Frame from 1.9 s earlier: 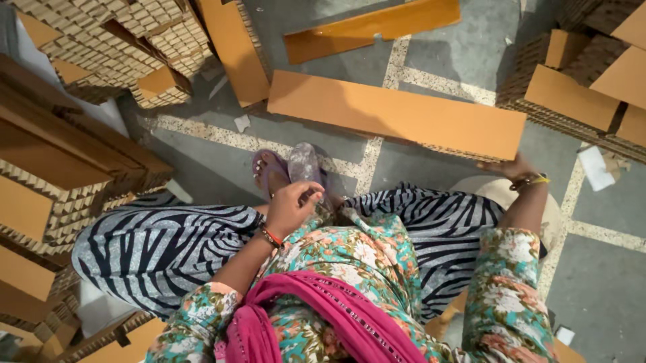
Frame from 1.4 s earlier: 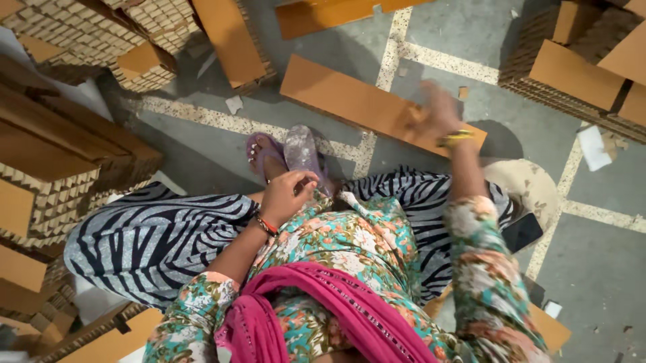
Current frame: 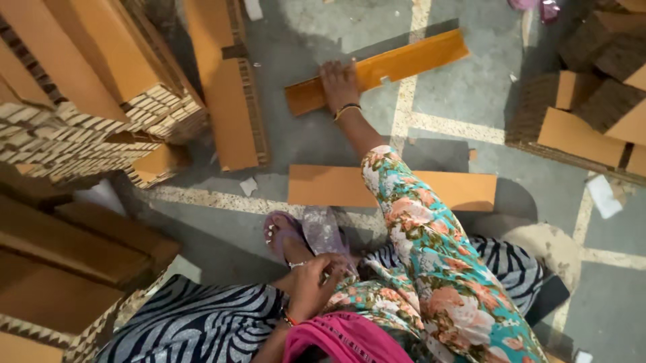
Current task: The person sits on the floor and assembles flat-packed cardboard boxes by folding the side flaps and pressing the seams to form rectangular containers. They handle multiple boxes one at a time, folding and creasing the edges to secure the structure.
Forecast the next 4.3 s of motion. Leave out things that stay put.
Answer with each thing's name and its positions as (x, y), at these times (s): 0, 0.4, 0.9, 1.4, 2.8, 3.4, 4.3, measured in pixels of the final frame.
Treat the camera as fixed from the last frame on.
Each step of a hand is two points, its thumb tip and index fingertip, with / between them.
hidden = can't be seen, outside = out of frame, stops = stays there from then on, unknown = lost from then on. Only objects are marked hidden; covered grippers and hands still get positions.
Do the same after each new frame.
notched orange folded cardboard strip: (378, 70) (374, 96) (503, 206) (595, 342) (390, 206) (405, 196) (415, 206)
left hand: (342, 269)/(340, 261) (341, 269)/(341, 262) (355, 275)/(351, 267) (408, 243)/(400, 208) (359, 201)/(361, 186) (354, 213)/(363, 167) (358, 204)/(355, 159)
right hand: (328, 84)/(322, 65) (332, 112)/(324, 97) (466, 167)/(496, 139) (549, 273)/(563, 235) (406, 208)/(408, 189) (404, 210)/(409, 171) (398, 207)/(410, 161)

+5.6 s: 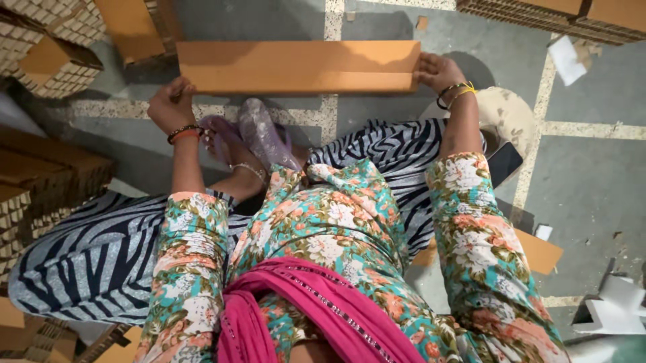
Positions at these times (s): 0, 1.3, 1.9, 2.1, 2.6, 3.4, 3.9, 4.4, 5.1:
thick honeycomb cardboard block: (299, 63) (318, 63) (319, 65) (322, 67) (314, 69) (316, 69) (308, 73) (308, 68) (306, 69)
notched orange folded cardboard strip: (299, 80) (319, 79) (321, 82) (323, 83) (314, 84) (316, 84) (310, 87) stops
left hand: (189, 88)/(184, 85) (248, 96)/(234, 31) (252, 97)/(232, 38) (255, 101)/(235, 39) (302, 97)/(293, 44) (310, 96)/(299, 44) (231, 57)/(221, 47) (221, 47)/(216, 50) (294, 60)/(286, 54)
right hand: (416, 78)/(417, 56) (384, 101)/(391, 32) (383, 94)/(397, 39) (383, 99)/(398, 41) (302, 103)/(316, 44) (305, 91)/(312, 45) (374, 75)/(384, 52) (374, 65)/(381, 47) (313, 65)/(323, 48)

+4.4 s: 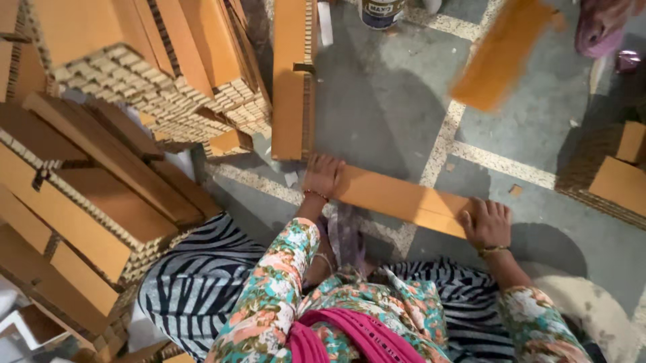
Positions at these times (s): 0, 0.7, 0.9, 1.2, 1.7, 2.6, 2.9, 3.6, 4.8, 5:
thick honeycomb cardboard block: (406, 199) (403, 198) (403, 200) (400, 196) (406, 206) (414, 206) (413, 214) (412, 210) (408, 203) (408, 203)
notched orange folded cardboard strip: (403, 209) (401, 208) (400, 211) (398, 206) (403, 216) (410, 215) (409, 224) (408, 219) (406, 212) (406, 212)
notched orange folded cardboard strip: (502, 50) (502, 50) (502, 50) (502, 50) (502, 50) (428, 101) (423, 101) (443, 124) (421, 176) (424, 172)
left hand: (343, 165)/(337, 165) (395, 189)/(389, 182) (401, 189)/(396, 183) (400, 185)/(393, 178) (350, 172)/(345, 171) (363, 142)/(353, 126) (354, 138)/(345, 118) (371, 150)/(366, 131) (399, 155)/(385, 156) (394, 148)/(381, 152)
right hand: (463, 213)/(473, 200) (410, 197)/(422, 187) (404, 192)/(413, 187) (406, 184)/(413, 182) (462, 210)/(466, 204) (451, 205)/(456, 203) (446, 210)/(453, 207) (449, 203)/(459, 199) (456, 200)/(464, 188) (456, 194)/(463, 179)

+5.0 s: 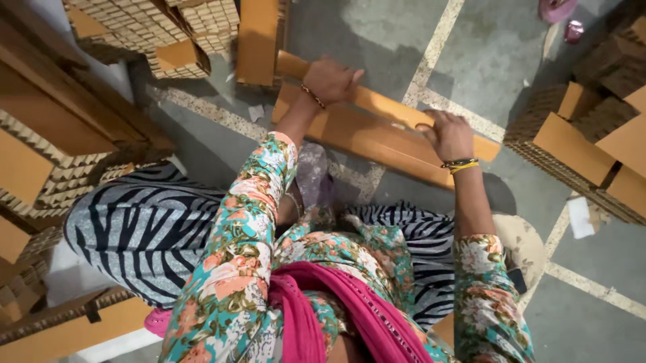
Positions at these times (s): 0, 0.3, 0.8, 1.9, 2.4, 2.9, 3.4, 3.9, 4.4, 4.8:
thick honeycomb cardboard block: (367, 138) (367, 138) (377, 132) (375, 131) (376, 133) (375, 134) (377, 135) (380, 134) (383, 141) (370, 134)
notched orange folded cardboard strip: (364, 148) (364, 148) (373, 143) (371, 142) (372, 145) (371, 145) (371, 145) (375, 144) (379, 150) (366, 143)
notched orange folded cardboard strip: (388, 107) (379, 108) (382, 117) (379, 115) (379, 118) (381, 120) (389, 123) (393, 119) (390, 128) (379, 121)
left hand: (361, 73)/(346, 79) (356, 81)/(351, 78) (336, 134)/(343, 90) (344, 106)/(354, 87) (344, 107)/(352, 91) (336, 116)/(346, 98) (337, 124)/(351, 98) (345, 119)/(360, 103) (345, 127)/(353, 102) (299, 90)/(296, 79)
right hand: (418, 128)/(427, 113) (416, 128)/(420, 115) (411, 131)/(413, 116) (386, 165)/(407, 114) (380, 166)/(405, 116) (383, 167)/(404, 116) (384, 168)/(406, 116) (385, 161)/(405, 117) (387, 160)/(407, 122) (454, 140)/(469, 136)

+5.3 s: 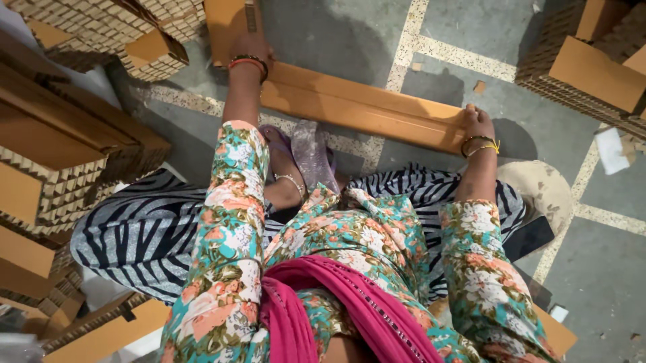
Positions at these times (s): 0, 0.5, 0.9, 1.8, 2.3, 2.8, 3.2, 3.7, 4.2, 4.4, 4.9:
thick honeycomb cardboard block: (363, 109) (368, 112) (369, 111) (358, 115) (369, 107) (367, 114) (369, 109) (360, 109) (362, 105) (367, 108) (379, 113)
notched orange folded cardboard strip: (360, 121) (365, 124) (366, 123) (356, 125) (365, 119) (364, 126) (366, 121) (358, 120) (360, 116) (365, 121) (378, 126)
notched orange folded cardboard strip: (366, 95) (371, 97) (372, 97) (361, 100) (372, 94) (370, 101) (371, 97) (362, 97) (364, 94) (368, 96) (381, 102)
left hand: (268, 56)/(267, 55) (271, 66)/(273, 62) (275, 48)/(275, 53) (264, 62)/(260, 59) (370, 118)/(381, 82) (364, 121)/(376, 88) (344, 126)/(351, 79) (297, 123)/(291, 70) (299, 120)/(295, 69) (299, 122)/(297, 69) (368, 137)/(372, 88)
right hand: (469, 102)/(467, 104) (483, 104)/(470, 102) (479, 110)/(468, 108) (456, 103)/(455, 101) (363, 137)/(389, 84) (368, 130)/(385, 85) (386, 141)/(403, 87) (407, 140)/(424, 90) (405, 139)/(420, 91) (409, 137)/(422, 88) (374, 137)/(397, 91)

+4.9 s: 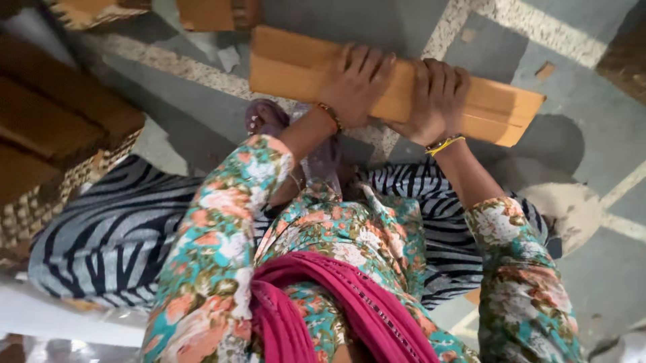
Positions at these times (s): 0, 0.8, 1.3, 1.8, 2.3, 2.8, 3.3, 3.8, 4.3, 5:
thick honeycomb cardboard block: (394, 89) (389, 94) (398, 94) (392, 67) (393, 68) (416, 88) (419, 82) (398, 83) (394, 101) (393, 56)
notched orange folded cardboard strip: (390, 105) (384, 109) (394, 109) (389, 82) hidden hidden hidden hidden hidden hidden
notched orange folded cardboard strip: (397, 75) (395, 79) (403, 79) (397, 51) (390, 79) (412, 102) (414, 94) (395, 92) (391, 111) (390, 66)
left hand: (376, 116)/(388, 56) (382, 120)/(390, 53) (331, 112)/(335, 45) (294, 24)/(273, 1) (309, 47)/(281, 29) (411, 90)/(408, 55) (413, 88)/(408, 46) (326, 51)/(310, 25) (315, 60)/(304, 47) (269, 37)/(268, 26)
right hand: (384, 117)/(419, 65) (400, 119)/(427, 72) (459, 135)/(497, 83) (523, 62)/(527, 57) (514, 75)/(528, 82) (435, 91)/(456, 67) (441, 81)/(457, 61) (470, 104)/(498, 75) (485, 110)/(498, 95) (528, 73)/(514, 77)

